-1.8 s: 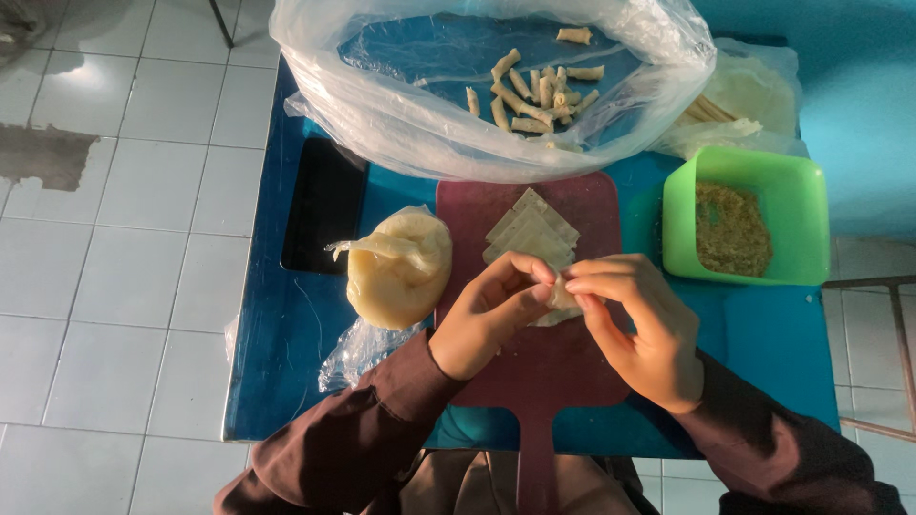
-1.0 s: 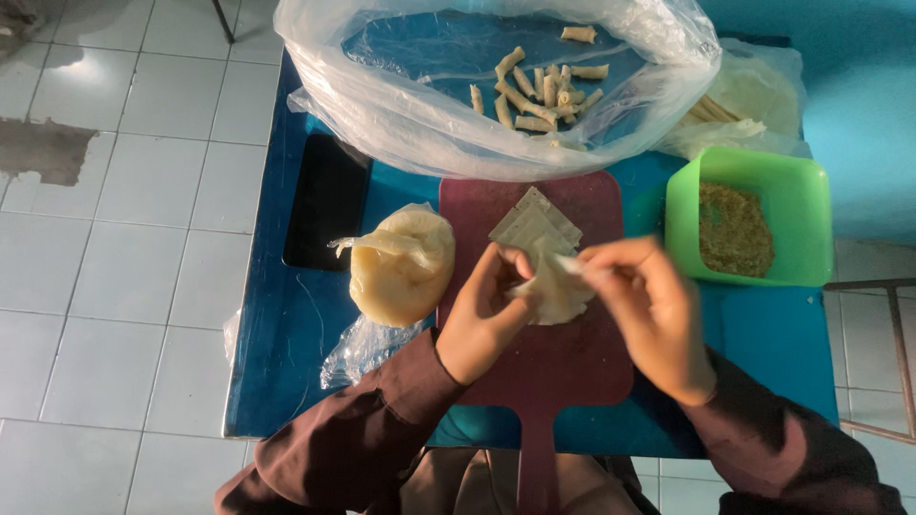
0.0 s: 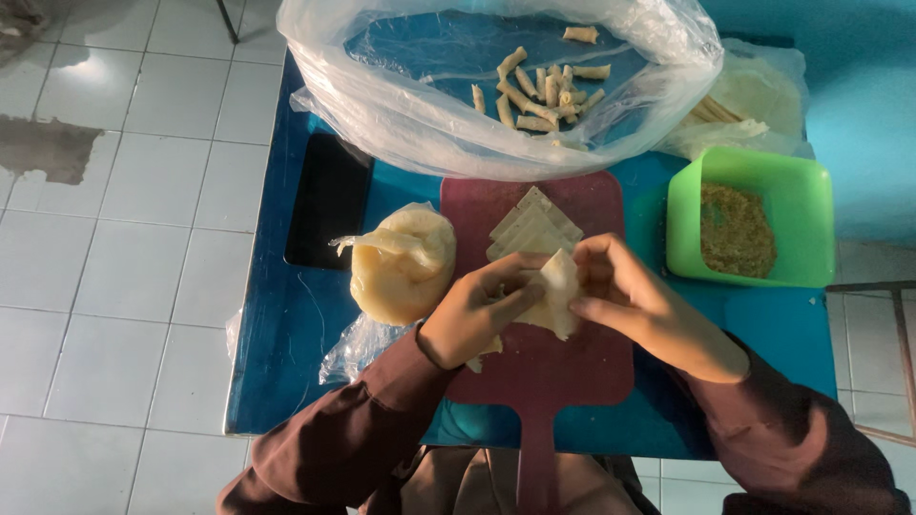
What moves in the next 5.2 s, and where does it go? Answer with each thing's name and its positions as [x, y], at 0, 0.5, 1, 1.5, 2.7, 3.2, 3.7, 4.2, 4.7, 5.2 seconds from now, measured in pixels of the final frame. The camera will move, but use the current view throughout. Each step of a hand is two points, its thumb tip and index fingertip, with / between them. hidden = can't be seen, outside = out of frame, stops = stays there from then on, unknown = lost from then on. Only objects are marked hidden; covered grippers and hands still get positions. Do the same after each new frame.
thin stack of pastry wrappers: [487, 348] hidden hidden hidden [495, 279] [553, 270] [555, 271] [553, 271] [530, 258] [526, 261]
triangular pastry wrapper: [558, 292] [534, 310] [536, 300] [538, 300] [538, 308] stops
triangular pastry wrapper: hidden hidden hidden hidden hidden hidden hidden [578, 278] [600, 244] [606, 242]
left hand: [536, 290]/[553, 265] [518, 295]/[506, 285] [519, 294]/[511, 285] [517, 299]/[510, 290] [513, 299]/[516, 237] [532, 281]/[547, 270] [542, 298]/[550, 286] [530, 283]/[540, 275] [481, 251]/[496, 247] [471, 245]/[494, 234]
right hand: [576, 300]/[570, 261] [560, 322]/[561, 299] [563, 311]/[563, 295] [563, 313]/[562, 298] [563, 287]/[551, 267] [571, 294]/[572, 279] [573, 302]/[583, 280] [600, 272]/[605, 263] [644, 230]/[638, 220] [665, 216]/[653, 215]

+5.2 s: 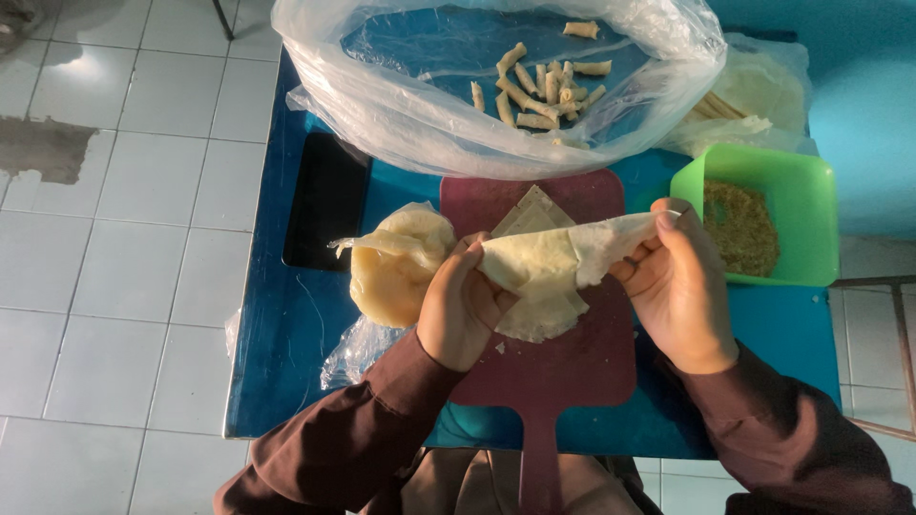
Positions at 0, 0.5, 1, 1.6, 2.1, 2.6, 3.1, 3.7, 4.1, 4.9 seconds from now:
thin stack of pastry wrappers: [527, 262] [494, 329] [495, 358] hidden hidden hidden hidden hidden hidden hidden
triangular pastry wrapper: [608, 242] [632, 233] [552, 301] [540, 311] [535, 310] [528, 310] [524, 313] [528, 314] [528, 313] [535, 309]
left hand: [471, 245]/[495, 234] [506, 268]/[548, 287] [540, 305]/[549, 283] [523, 311]/[523, 281] [508, 312]/[501, 294] [501, 310]/[497, 297] [496, 305]/[486, 298] [509, 308]/[486, 303] [505, 301]/[484, 304] [512, 297]/[492, 298]
right hand: [669, 215]/[656, 215] [673, 233]/[682, 219] [580, 296]/[574, 269] [565, 310]/[572, 294] [562, 315]/[566, 300] [555, 314]/[558, 301] [550, 316]/[554, 302] [554, 311]/[566, 294] [553, 310]/[562, 300] [563, 305]/[571, 292]

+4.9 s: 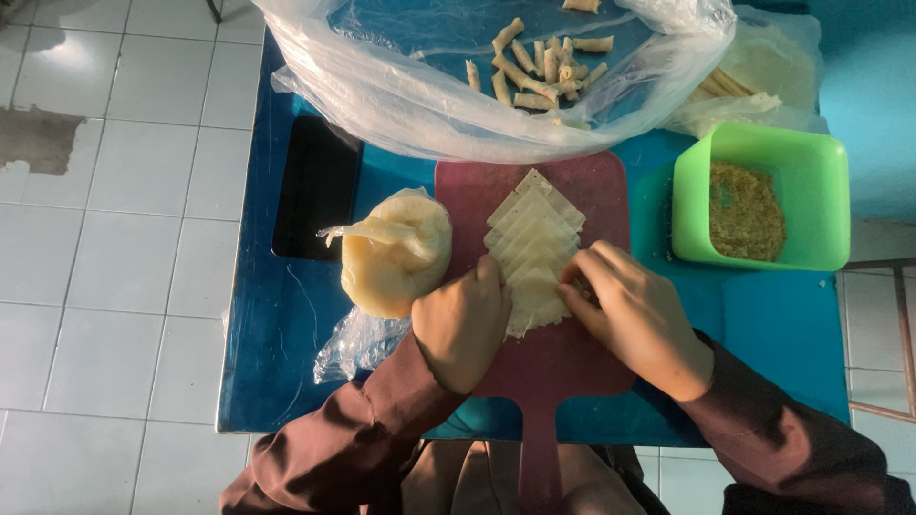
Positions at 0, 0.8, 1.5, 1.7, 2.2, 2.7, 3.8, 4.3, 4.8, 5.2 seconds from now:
thin stack of pastry wrappers: hidden hidden hidden [500, 270] [562, 266] [580, 276] [473, 278] [487, 357] hidden hidden
triangular pastry wrapper: hidden hidden hidden hidden hidden hidden [646, 246] [567, 300] [541, 323] [535, 320]
left hand: [510, 286]/[489, 288] [520, 295]/[497, 283] [531, 293]/[508, 261] [508, 288]/[511, 232] [529, 272]/[542, 253] [564, 312]/[562, 287] [458, 243]/[461, 234] [543, 296]/[560, 265] [515, 319]/[512, 296] [505, 326]/[503, 294]
right hand: [562, 294]/[571, 281] [538, 263]/[545, 251] [562, 263]/[544, 248] [581, 261]/[558, 245] [585, 290]/[581, 276] [595, 295]/[587, 286] [703, 230]/[689, 210] [603, 276]/[604, 253] [554, 313]/[566, 284] [544, 321]/[554, 279]

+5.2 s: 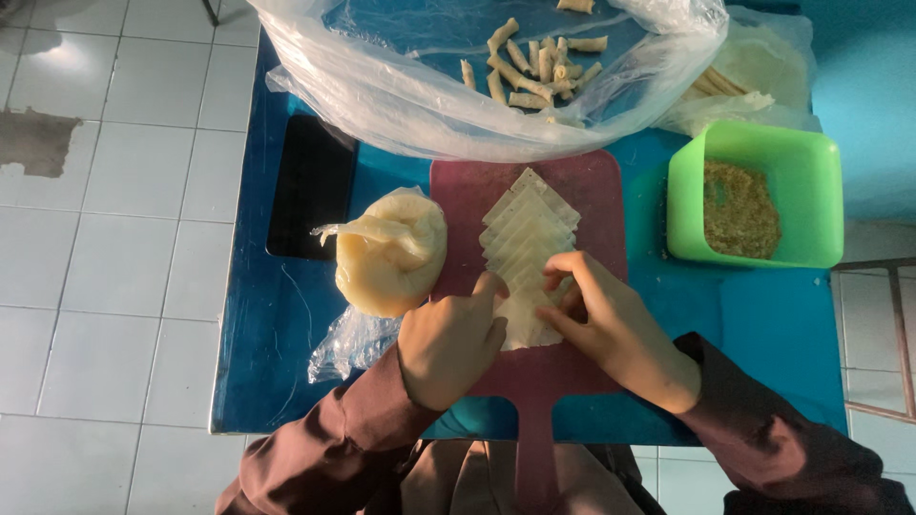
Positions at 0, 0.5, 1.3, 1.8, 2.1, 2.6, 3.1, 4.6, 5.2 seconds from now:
thin stack of pastry wrappers: hidden hidden [553, 271] [565, 277] [561, 274] [542, 269] [479, 271] hidden hidden
triangular pastry wrapper: hidden hidden hidden hidden hidden [592, 270] [658, 243] [529, 330] [526, 329]
left hand: [500, 323]/[498, 291] [501, 321]/[496, 289] [539, 291]/[530, 269] [547, 298]/[545, 264] [549, 301]/[544, 260] [506, 268]/[495, 246] [443, 245]/[445, 229] [507, 341]/[516, 286] [500, 344]/[510, 285]
right hand: [538, 317]/[548, 275] [541, 317]/[536, 290] [560, 313]/[561, 295] [588, 297]/[592, 278] [585, 296]/[591, 282] [623, 263]/[618, 258] [727, 210]/[710, 194] [542, 331]/[541, 265] [539, 331]/[535, 276]

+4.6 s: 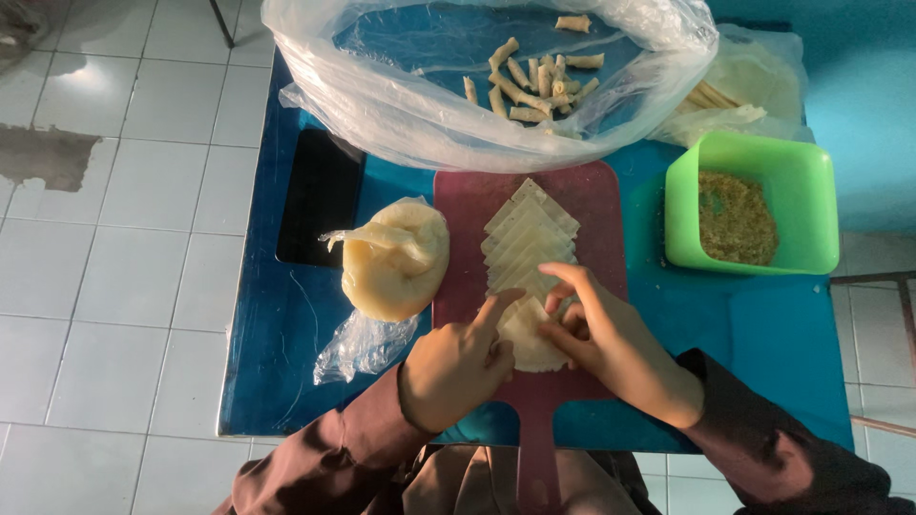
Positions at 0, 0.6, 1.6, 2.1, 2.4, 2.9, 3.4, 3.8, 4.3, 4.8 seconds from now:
plastic bag of pale yellow paste: [395, 260] [395, 260] [395, 260] [395, 260] [395, 260] [395, 260] [395, 260] [395, 260] [389, 279] [414, 266]
thin stack of pastry wrappers: hidden hidden hidden [529, 326] [532, 326] [532, 356] [531, 357] [523, 362] stops
triangular pastry wrapper: [530, 335] [527, 334] [525, 337] [522, 362] [522, 362] hidden hidden hidden hidden hidden
left hand: [508, 345]/[517, 292] [502, 349]/[511, 291] [509, 349]/[496, 288] [512, 327]/[522, 269] [501, 338]/[509, 302] [503, 368]/[524, 335] [503, 363]/[522, 333] [416, 332]/[409, 304] [388, 293]/[344, 254] [437, 274]/[430, 233]
right hand: [543, 336]/[541, 271] [539, 336]/[536, 282] [541, 335]/[531, 301] [547, 356]/[526, 315] [560, 339]/[558, 327] [550, 373]/[547, 334] [548, 377]/[548, 339] [593, 357]/[587, 337] [389, 264]/[372, 225] [450, 249]/[440, 242]

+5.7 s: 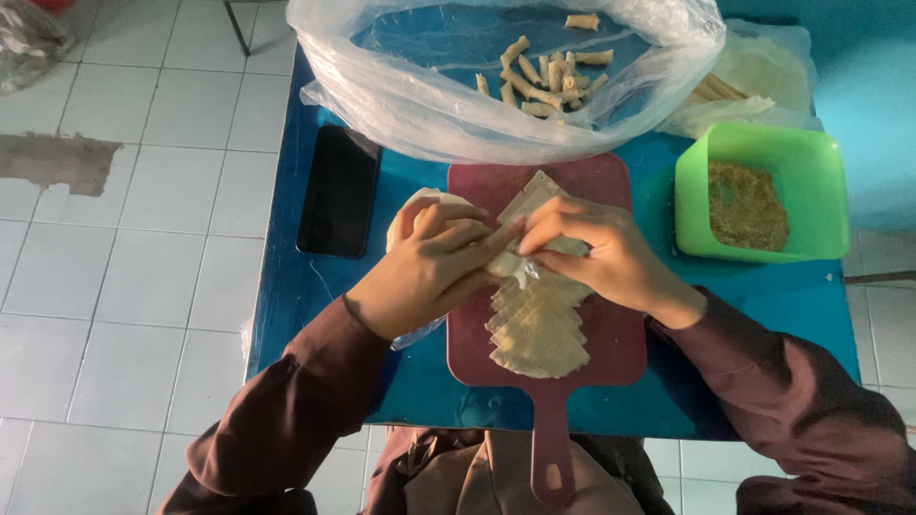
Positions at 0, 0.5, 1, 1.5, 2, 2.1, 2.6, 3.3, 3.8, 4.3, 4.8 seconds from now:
left hand: [495, 282]/[516, 230] [515, 301]/[539, 265] [526, 300]/[535, 279] [514, 304]/[520, 289] [511, 304]/[524, 284] [511, 303]/[517, 290] [505, 301]/[509, 294] [501, 289]/[506, 279] [496, 283]/[505, 267] [489, 294]/[500, 266] [494, 281]/[516, 254]
right hand: [535, 263]/[528, 249] [584, 320]/[569, 298] [574, 373]/[547, 340] [577, 373]/[546, 337] [575, 372]/[546, 337] [572, 371]/[545, 338] [568, 372]/[542, 338] [570, 371]/[546, 339] [570, 371]/[545, 337] [569, 369]/[546, 337] [593, 352]/[573, 327]

